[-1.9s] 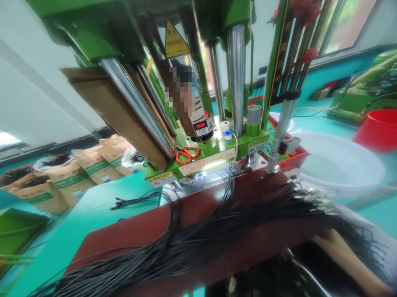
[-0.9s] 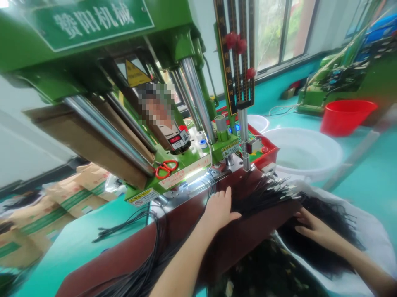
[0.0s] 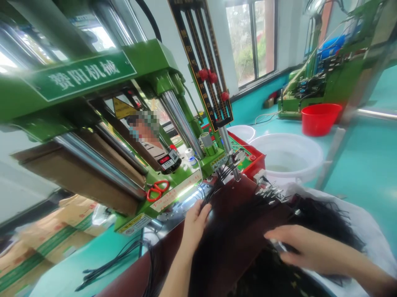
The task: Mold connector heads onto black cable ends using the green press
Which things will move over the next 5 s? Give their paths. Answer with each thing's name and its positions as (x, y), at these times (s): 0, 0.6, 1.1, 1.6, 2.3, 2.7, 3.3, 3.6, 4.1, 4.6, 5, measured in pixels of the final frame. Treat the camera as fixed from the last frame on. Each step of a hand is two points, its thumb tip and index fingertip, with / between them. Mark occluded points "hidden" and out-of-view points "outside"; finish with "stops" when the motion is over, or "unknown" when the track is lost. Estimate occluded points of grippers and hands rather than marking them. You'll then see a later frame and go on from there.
bunch of black cables with metal plugs: (216, 185) (239, 211) (236, 230) (241, 233) (223, 222) (217, 224) (234, 224) (236, 225) (221, 227) (232, 227) (218, 229)
metal connector jig bar: hidden hidden hidden hidden hidden (219, 184) (229, 200) (232, 201) (232, 199) (226, 206) (229, 201)
left hand: (210, 205)/(210, 210) (232, 229)/(233, 241) (243, 251)/(253, 257) (250, 233)/(256, 243) (226, 214)/(233, 219) (221, 213)/(224, 219) (243, 216)/(240, 224) (245, 218)/(243, 226) (227, 216)/(235, 221) (240, 220)/(243, 231) (221, 216)/(227, 219)
right hand: (281, 254)/(263, 241) (237, 190)/(227, 189) (230, 240)/(217, 228) (227, 215)/(216, 217) (217, 195)/(211, 196) (224, 194)/(217, 193) (241, 207)/(245, 217) (242, 206)/(237, 210) (242, 207)/(238, 203) (240, 216)/(235, 208) (242, 210)/(238, 205)

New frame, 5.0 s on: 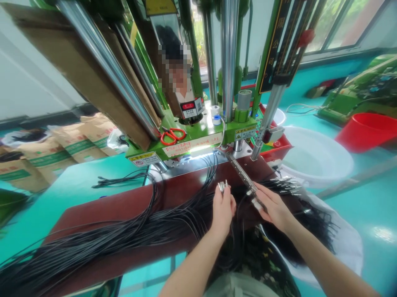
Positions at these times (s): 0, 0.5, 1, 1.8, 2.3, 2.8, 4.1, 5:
bunch of black cables with metal plugs: (223, 195) (236, 203) (237, 206) (240, 209) (240, 208) (237, 209) (234, 214) (248, 215)
metal connector jig bar: (242, 176) (240, 182) (237, 183) (237, 188) (237, 186) (233, 189) (231, 193) (254, 196)
left hand: (231, 186)/(234, 190) (239, 191)/(240, 200) (231, 188)/(234, 196) (234, 190)/(233, 202) (217, 188)/(221, 192) (224, 186)/(227, 201) (215, 186)/(210, 206) (234, 196)/(230, 189)
right hand: (255, 189)/(248, 183) (253, 192)/(245, 185) (249, 194)/(243, 187) (250, 197)/(242, 188) (250, 196)/(243, 188) (249, 199)/(240, 192) (247, 204)/(236, 194) (280, 215)/(265, 203)

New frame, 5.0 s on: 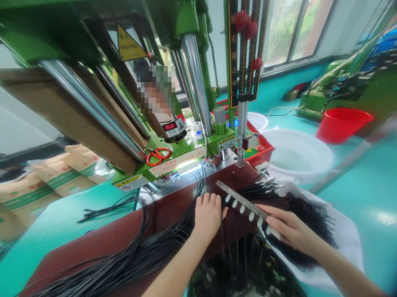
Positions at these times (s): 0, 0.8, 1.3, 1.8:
bunch of black cables with metal plugs: (242, 223) (212, 199) stops
metal connector jig bar: (243, 202) (211, 186) stops
left hand: (224, 206)/(220, 199) (197, 212)/(200, 203) (192, 169)/(194, 169) unknown
right hand: (265, 217)/(253, 207) (218, 185)/(218, 186) (216, 171)/(214, 172) (217, 170)/(215, 173)

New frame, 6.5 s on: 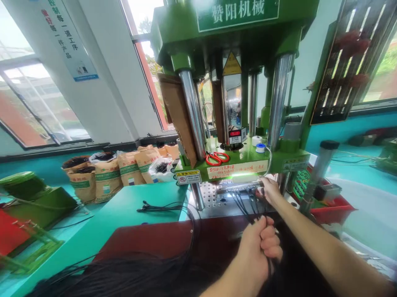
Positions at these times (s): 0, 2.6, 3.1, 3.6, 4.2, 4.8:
bunch of black cables with molded heads: (254, 211) (168, 207) stops
left hand: (262, 217)/(267, 221) (247, 193)/(248, 197) (244, 192)/(245, 198) (225, 191)/(224, 187) (232, 187)/(230, 187) (227, 188)/(229, 187)

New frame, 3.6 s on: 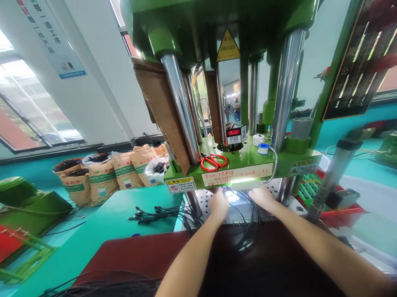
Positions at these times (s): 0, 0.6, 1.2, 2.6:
left hand: (224, 195)/(224, 191) (232, 192)/(229, 191) (227, 192)/(228, 191) (234, 187)/(235, 188)
right hand: (252, 191)/(251, 193) (246, 190)/(243, 187) (241, 188)/(243, 187) (238, 189)/(238, 190)

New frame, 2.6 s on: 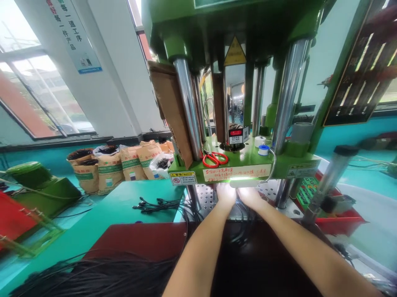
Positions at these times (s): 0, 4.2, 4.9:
right hand: (237, 188)/(237, 188) outside unknown

